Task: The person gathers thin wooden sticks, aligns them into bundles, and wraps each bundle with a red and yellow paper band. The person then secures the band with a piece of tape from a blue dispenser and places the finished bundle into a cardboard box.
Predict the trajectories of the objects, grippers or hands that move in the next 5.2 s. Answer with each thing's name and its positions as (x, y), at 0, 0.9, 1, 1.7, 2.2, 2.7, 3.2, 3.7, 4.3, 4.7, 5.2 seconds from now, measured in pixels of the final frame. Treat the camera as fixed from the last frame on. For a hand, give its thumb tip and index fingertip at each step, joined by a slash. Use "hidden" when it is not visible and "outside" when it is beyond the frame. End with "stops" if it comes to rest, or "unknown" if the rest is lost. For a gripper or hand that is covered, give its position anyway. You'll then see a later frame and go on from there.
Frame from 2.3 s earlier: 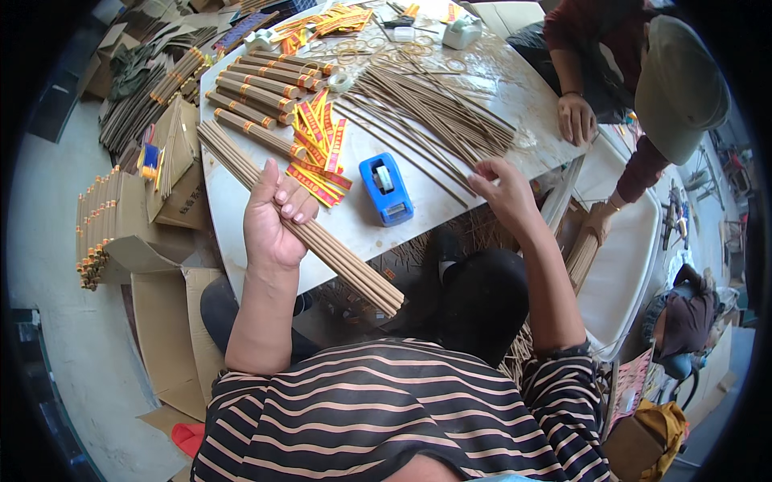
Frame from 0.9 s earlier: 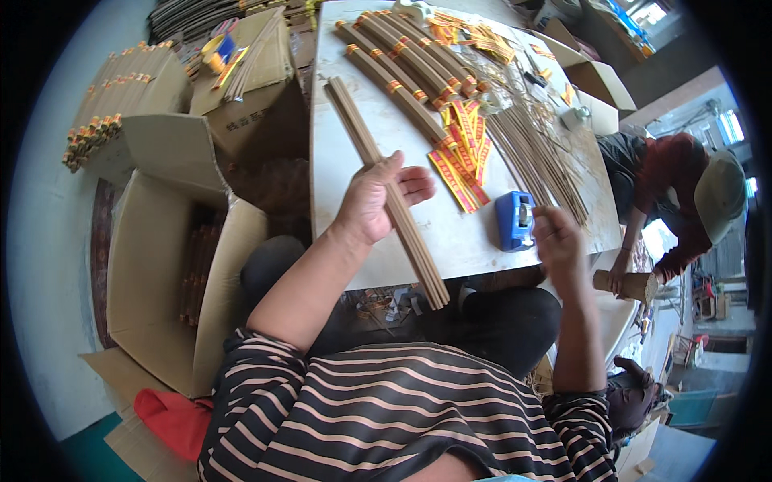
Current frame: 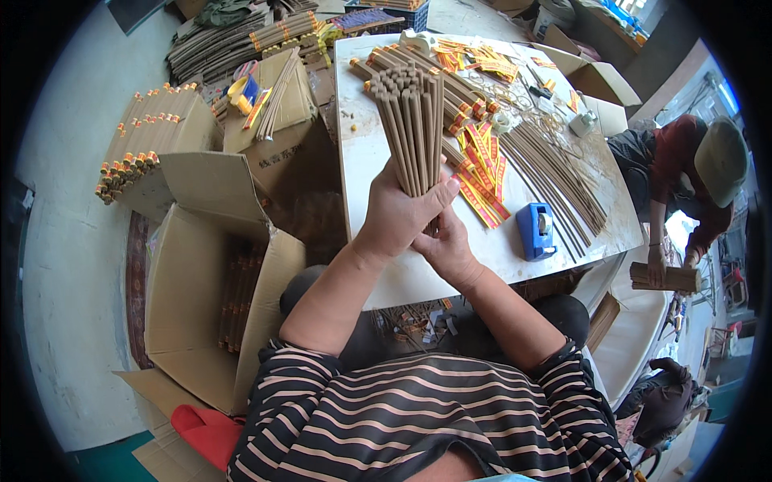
bundle of thin wooden sticks: (417, 169) (390, 210) (392, 227) (378, 239) (385, 237) (381, 246) (386, 235) (390, 235) (383, 238) (378, 235) (387, 229)
left hand: (453, 183)/(440, 163) (399, 170)/(388, 171) (395, 179)/(384, 179) (376, 179)/(368, 190) (376, 172)/(375, 186) (367, 179)/(368, 185) (369, 171)/(364, 179) (393, 186)/(382, 196) (373, 176)/(370, 188) (367, 176)/(358, 183) (383, 181)/(374, 187)
right hand: (401, 230)/(412, 192) (395, 263)/(411, 259) (392, 278)/(402, 276) (384, 293)/(394, 284) (394, 291)/(406, 282) (386, 304)/(397, 296) (401, 284)/(412, 282) (392, 289)/(407, 280) (387, 292)/(402, 285) (388, 291)/(403, 286) (399, 280)/(413, 272)

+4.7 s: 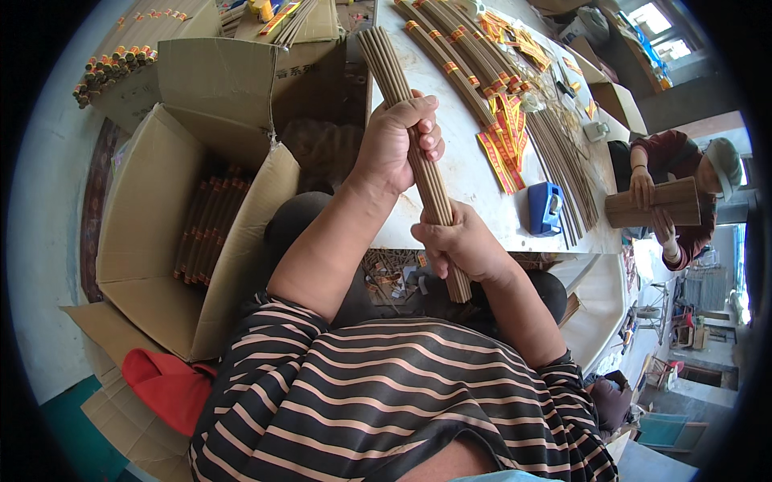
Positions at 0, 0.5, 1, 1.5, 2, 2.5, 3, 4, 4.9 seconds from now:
bundle of thin wooden sticks: (423, 165) (424, 164) (419, 167) (416, 186) (401, 187) (394, 178) (399, 170) (387, 168) (396, 166)
left hand: (433, 100)/(419, 104) (437, 113)/(426, 115) (432, 121)/(421, 128) (430, 140)/(417, 135) (412, 137)/(400, 141) (404, 137)/(387, 138) (413, 128)/(397, 136) (395, 118)/(389, 137) (401, 113)/(397, 141)
right hand: (416, 229)/(430, 228) (419, 222)/(436, 216) (424, 225)/(439, 225) (414, 255)/(422, 251) (401, 260)/(408, 259) (402, 251)/(414, 247) (405, 248)/(417, 245) (421, 232)/(445, 211) (429, 227)/(433, 220)

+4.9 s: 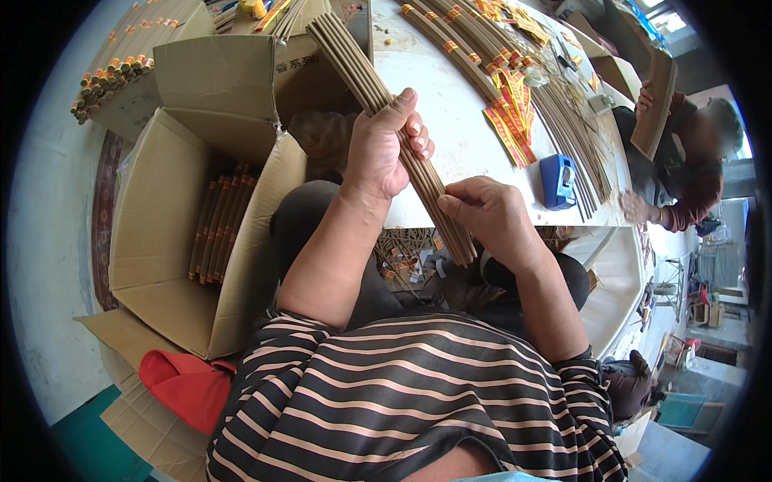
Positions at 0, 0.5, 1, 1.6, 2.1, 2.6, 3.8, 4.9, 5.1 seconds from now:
bundle of thin wooden sticks: (405, 142) (407, 141) (397, 141) (417, 140) (446, 142) (422, 141) (422, 135) (414, 136) (409, 138)
few thin wooden sticks: hidden hidden (444, 152) (577, 152) hidden hidden hidden hidden hidden
left hand: (405, 88)/(404, 117) (401, 89)/(408, 108) (376, 82)/(388, 94) (415, 91)/(404, 111) (463, 104)/(445, 120) (438, 98)/(430, 122) (431, 90)/(437, 108) (419, 89)/(414, 107) (413, 92)/(411, 108)
right hand: (444, 202)/(446, 195) (456, 188)/(468, 193) (507, 225)/(512, 223) (589, 181)/(591, 184) (460, 209)/(449, 203) (435, 203)/(449, 203) (476, 193)/(481, 193) (486, 192)/(498, 157) (434, 206)/(454, 190)

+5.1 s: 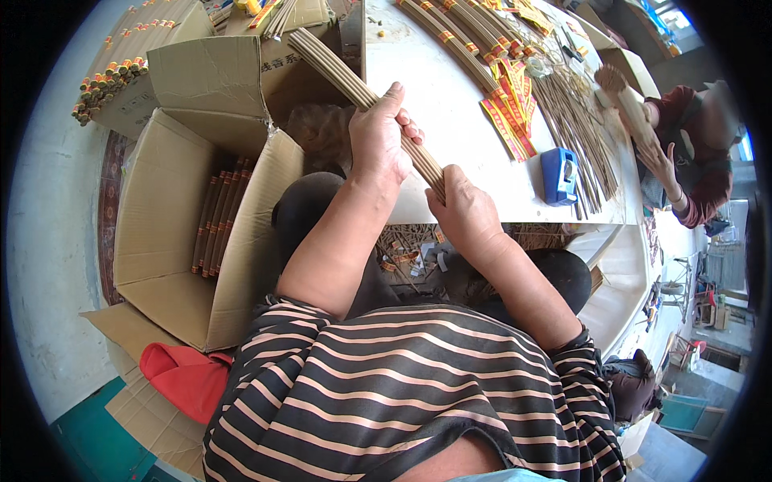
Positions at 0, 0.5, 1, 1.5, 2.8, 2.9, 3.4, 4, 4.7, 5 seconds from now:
bundle of thin wooden sticks: (396, 133) (379, 126) (371, 120) (353, 120) (413, 128) (406, 129) (406, 136) (405, 133) (405, 126) (450, 81)
single thin wooden stick: hidden hidden hidden hidden (590, 152) (596, 155) (429, 128) (417, 136) hidden hidden
left hand: (397, 85)/(395, 103) (367, 66)/(368, 99) (346, 61)/(351, 90) (323, 63)/(324, 95) (400, 71)/(403, 98) (394, 72)/(398, 100) (377, 77)/(400, 105) (363, 76)/(393, 104) (402, 74)/(403, 100) (513, 89)/(487, 98)
right hand: (424, 202)/(445, 185) (431, 213)/(447, 188) (486, 222)/(493, 217) (614, 301)/(614, 302) (599, 190)/(601, 195) (612, 201)/(612, 204) (478, 207)/(474, 183) (468, 220)/(462, 187) (443, 201)/(458, 163) (428, 158)/(444, 136)

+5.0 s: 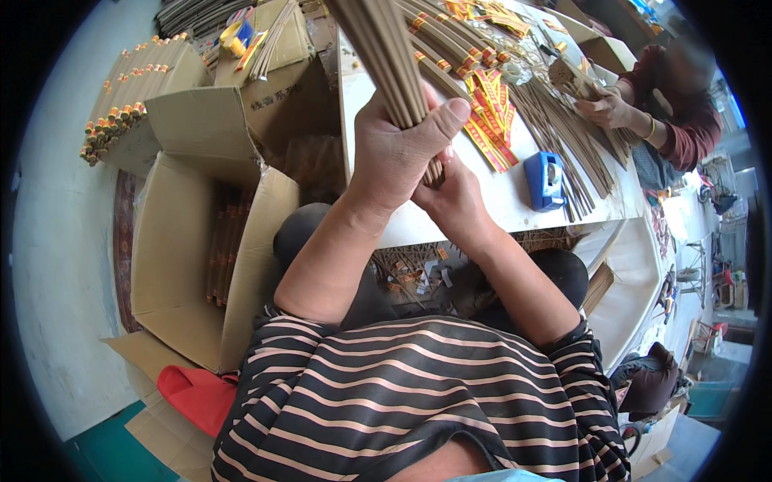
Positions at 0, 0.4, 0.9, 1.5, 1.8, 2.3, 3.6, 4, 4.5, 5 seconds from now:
bundle of thin wooden sticks: (408, 108) (411, 114) (388, 135) (368, 152) (391, 154) (390, 163) (382, 159) (387, 160) (374, 124) (427, 111)
left hand: (459, 108)/(435, 121) (450, 111)/(435, 118) (395, 89)/(388, 116) (340, 96)/(343, 125) (362, 98)/(376, 125) (358, 106)/(378, 131) (359, 106)/(376, 129) (369, 105)/(382, 130) (405, 96)/(391, 114) (466, 115)/(449, 126)
right hand: (402, 183)/(417, 160) (399, 171)/(409, 151) (412, 203)/(425, 201) (573, 168)/(573, 172) (564, 177)/(569, 182) (492, 202)/(486, 170) (428, 207)/(419, 186) (429, 213)/(420, 187) (429, 206)/(444, 165) (450, 210)/(460, 173)

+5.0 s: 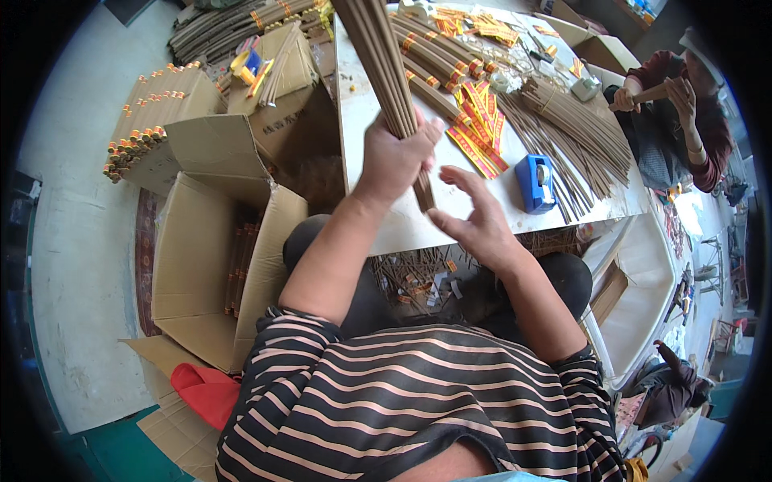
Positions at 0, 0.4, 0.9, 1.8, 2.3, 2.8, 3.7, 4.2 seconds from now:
bundle of thin wooden sticks: (402, 124) (395, 170) (436, 130) (399, 147) (380, 194) (373, 170) (413, 127) (419, 126)
left hand: (438, 124)/(423, 135) (399, 87)/(386, 105) (492, 108)/(467, 115) (415, 68)/(393, 87) (374, 106)/(366, 137) (376, 101)/(375, 97) (464, 120)/(447, 112) (462, 117)/(450, 114)
right hand: (434, 214)/(444, 179) (416, 264)/(429, 261) (403, 188)/(409, 173) (388, 215)/(401, 209) (392, 254)/(406, 249) (397, 237)/(409, 233) (402, 186)/(410, 175) (400, 177)/(410, 163)

